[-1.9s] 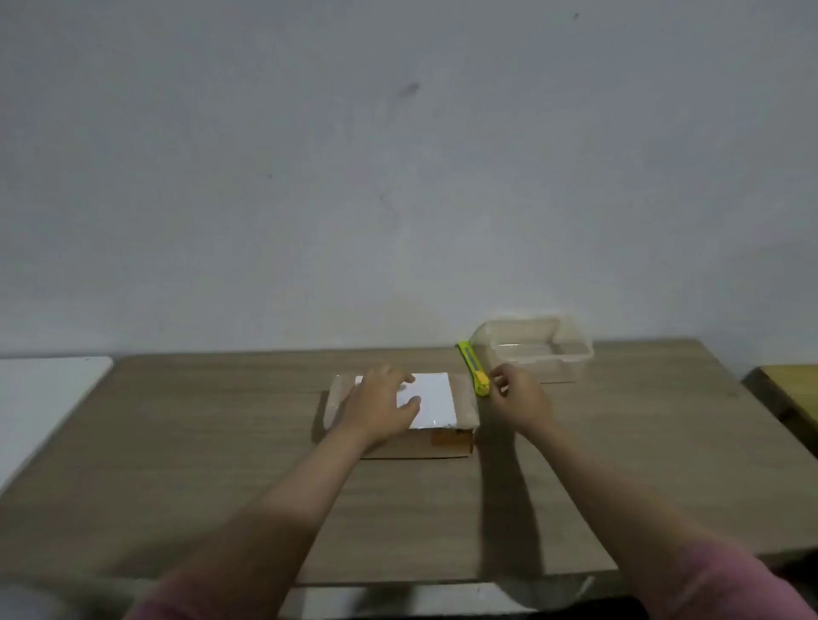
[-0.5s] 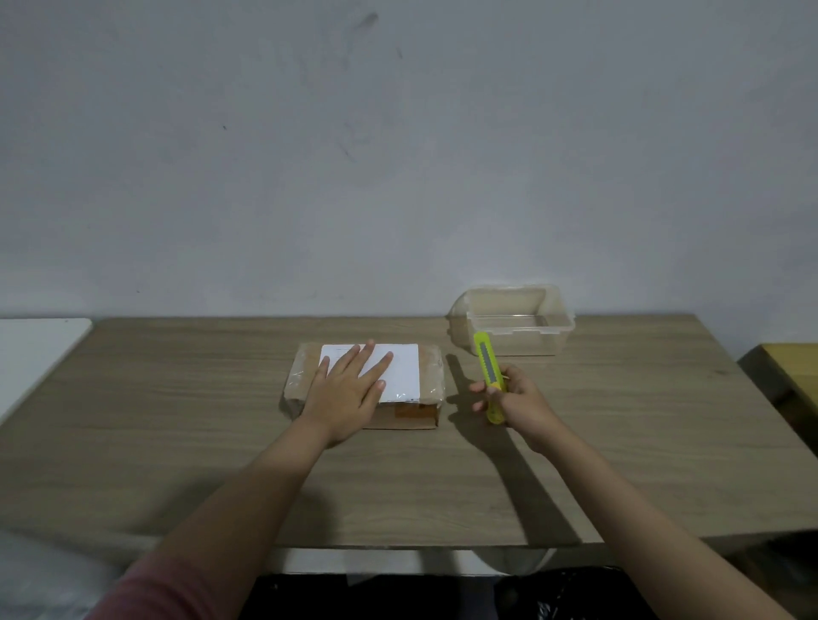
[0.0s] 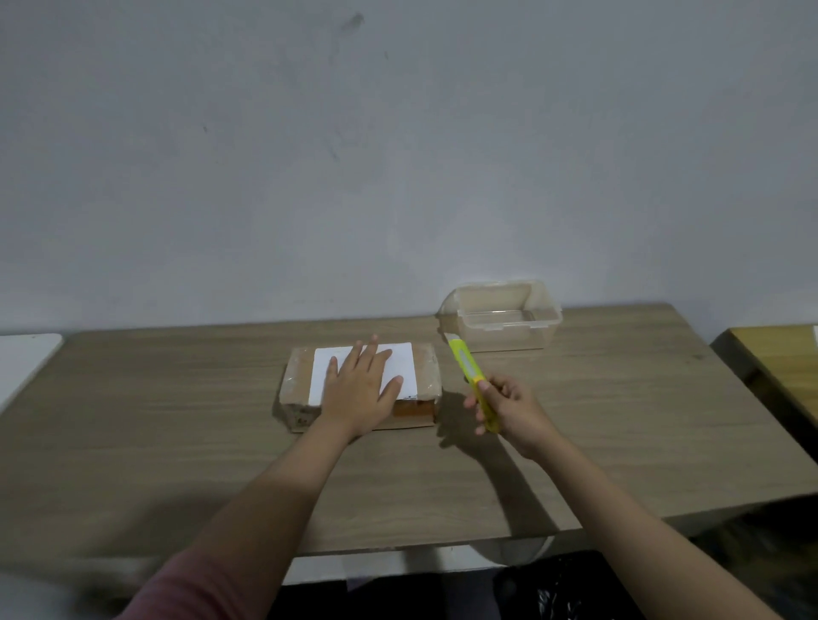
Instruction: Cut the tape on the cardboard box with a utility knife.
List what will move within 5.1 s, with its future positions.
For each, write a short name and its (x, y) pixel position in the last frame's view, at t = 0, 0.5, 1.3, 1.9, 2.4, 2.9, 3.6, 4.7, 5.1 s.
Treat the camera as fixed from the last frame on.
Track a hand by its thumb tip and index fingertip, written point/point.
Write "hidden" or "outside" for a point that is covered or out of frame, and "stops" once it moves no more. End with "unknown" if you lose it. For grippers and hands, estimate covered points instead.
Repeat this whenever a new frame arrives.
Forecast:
yellow-green utility knife: (474, 381) (480, 384) (476, 375) (472, 372) (475, 376) (475, 395) (484, 415) (461, 427) (453, 430)
left hand: (397, 375)/(389, 348) (398, 378)/(402, 348) (402, 380)/(403, 349) (417, 396)/(403, 349) (417, 393)/(403, 348) (416, 393)/(403, 349) (418, 394)/(403, 350) (389, 395)/(401, 361) (388, 395)/(401, 362)
right hand: (477, 384)/(468, 388) (479, 376)/(469, 363) (477, 366)/(464, 351) (474, 364)/(461, 348) (478, 370)/(464, 355) (476, 387)/(458, 374) (486, 411)/(469, 392) (462, 431)/(460, 406) (451, 434)/(451, 409)

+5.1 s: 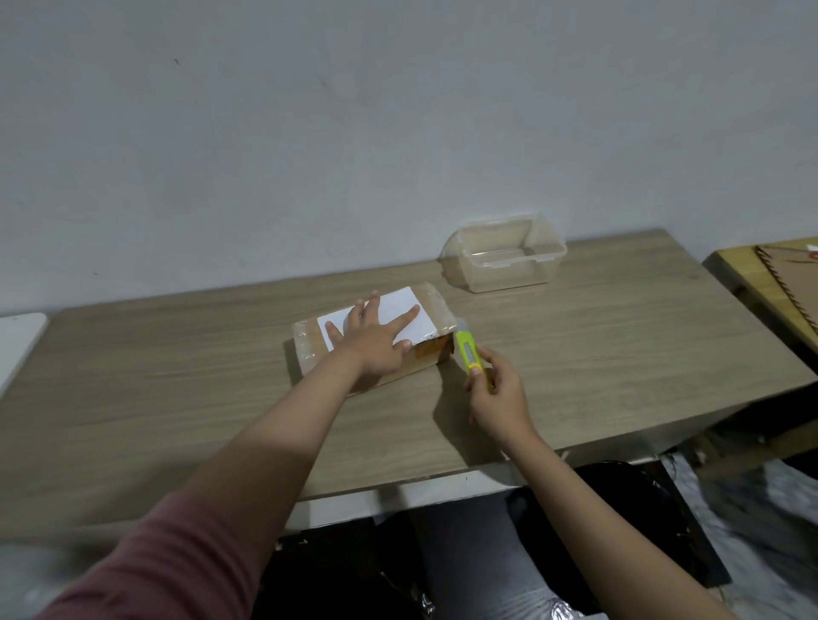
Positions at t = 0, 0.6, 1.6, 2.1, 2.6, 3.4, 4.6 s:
yellow-green utility knife: (474, 364) (468, 348) (437, 312) (435, 334) (446, 384) (439, 456) (481, 420)
left hand: (407, 338)/(415, 306) (403, 336)/(411, 305) (396, 330)/(387, 297) (393, 329)/(386, 297) (394, 328)/(387, 297) (401, 326)/(391, 297) (411, 350)/(413, 319)
right hand: (472, 369)/(470, 345) (468, 353)/(466, 334) (439, 312)/(434, 296) (436, 335)/(428, 320) (450, 381)/(434, 361) (444, 454)/(425, 431) (484, 422)/(476, 396)

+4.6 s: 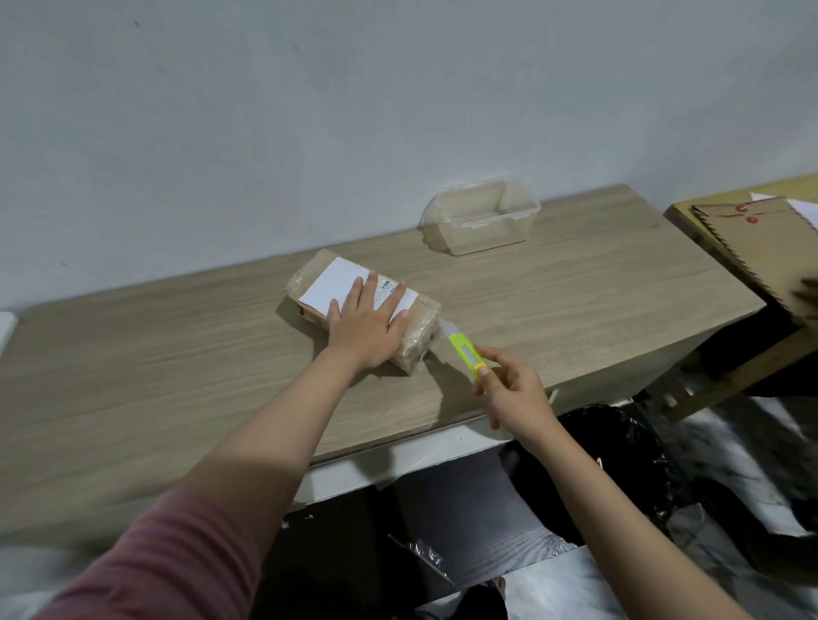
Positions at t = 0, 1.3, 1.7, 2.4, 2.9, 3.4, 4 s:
yellow-green utility knife: (477, 366) (460, 338) (468, 349) (457, 363) (451, 372) (446, 382) (434, 392)
right hand: (480, 367)/(471, 344) (464, 338)/(458, 319) (471, 350)/(461, 329) (460, 365)/(449, 342) (456, 371)/(447, 350) (449, 382)/(440, 362) (437, 394)/(429, 371)

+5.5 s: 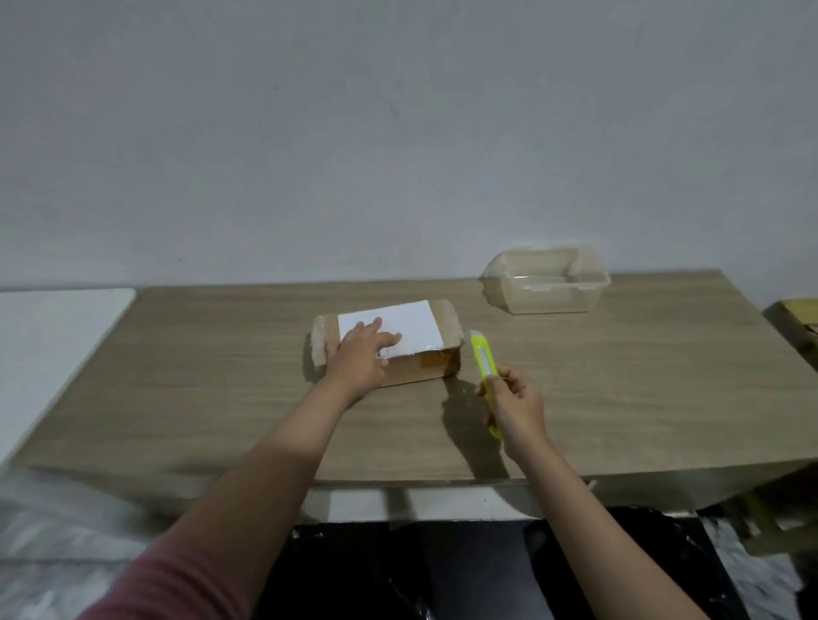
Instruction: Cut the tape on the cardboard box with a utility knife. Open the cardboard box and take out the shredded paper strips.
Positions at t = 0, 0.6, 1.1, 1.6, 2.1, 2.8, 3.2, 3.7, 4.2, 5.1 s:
yellow-green utility knife: (488, 381) (490, 347) (497, 330) (488, 311) (486, 296) stops
left hand: (379, 360)/(398, 332) (395, 355)/(398, 334) (395, 352)/(398, 331) (397, 352)/(397, 333) (395, 353)/(398, 334) (374, 350)/(340, 321) (360, 361)/(299, 304) (358, 360)/(324, 315) (378, 349)/(343, 304) (377, 327)/(361, 306)
right hand: (491, 380)/(482, 377) (494, 344)/(487, 332) (498, 329)/(502, 321) (488, 321)/(497, 315) (479, 318)/(486, 312) (440, 347)/(448, 329) (446, 322)/(467, 301) (422, 320)/(437, 285) (427, 326)/(438, 299) (413, 344)/(416, 308)

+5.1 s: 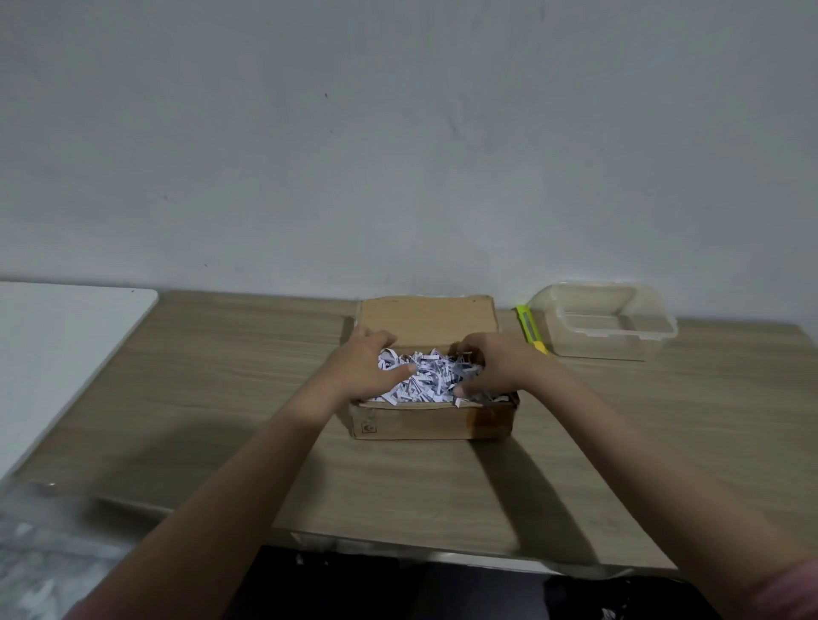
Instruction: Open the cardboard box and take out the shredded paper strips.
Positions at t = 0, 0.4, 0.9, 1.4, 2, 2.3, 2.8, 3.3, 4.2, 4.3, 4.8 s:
bunch of white shredded paper strips: (428, 378) (424, 380) (430, 382) (432, 382) (431, 383) (432, 382) (431, 379) (432, 376) (431, 360) (433, 352) (470, 308)
left hand: (415, 367)/(396, 338) (422, 349)/(406, 352) (406, 400)/(423, 363) (406, 402)/(425, 359) (405, 408)/(421, 364) (402, 410)/(418, 363) (393, 406)/(416, 365) (404, 404)/(418, 353) (396, 379)/(417, 316) (396, 372)/(419, 306) (426, 325)/(453, 264)
right hand: (454, 391)/(457, 346) (439, 393)/(449, 350) (437, 398)/(444, 358) (438, 396)/(444, 366) (438, 401)/(441, 377) (444, 398)/(443, 373) (429, 387)/(432, 369) (433, 391)/(434, 363) (442, 373)/(433, 342) (446, 363)/(434, 329) (486, 318)/(477, 289)

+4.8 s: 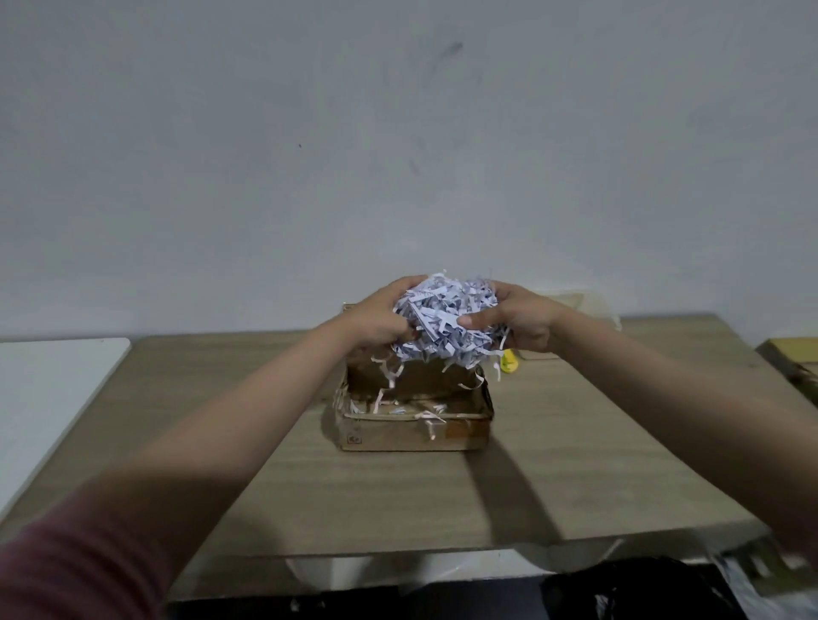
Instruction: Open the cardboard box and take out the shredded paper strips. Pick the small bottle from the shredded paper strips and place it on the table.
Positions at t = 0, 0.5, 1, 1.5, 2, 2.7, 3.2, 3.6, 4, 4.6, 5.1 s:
bunch of white shredded paper strips: (446, 320) (592, 330) (599, 408) (603, 403) (583, 406) (585, 407) (599, 410) (590, 414) stops
left hand: (409, 339)/(427, 284) (546, 342)/(562, 290) (576, 422)/(575, 372) (596, 406)/(584, 362) (558, 416)/(557, 387) (551, 422)/(547, 383) (579, 415)/(557, 382) (569, 439)/(539, 387) (568, 431)/(544, 389) (555, 434)/(519, 397) (572, 454)/(523, 414)
right hand: (461, 327)/(451, 303) (612, 339)/(591, 316) (616, 424)/(602, 396) (627, 412)/(608, 362) (625, 424)/(612, 407) (618, 425)/(604, 409) (609, 412)/(595, 404) (639, 427)/(634, 403) (633, 433)/(621, 421) (581, 420)/(566, 408) (593, 418)/(581, 398)

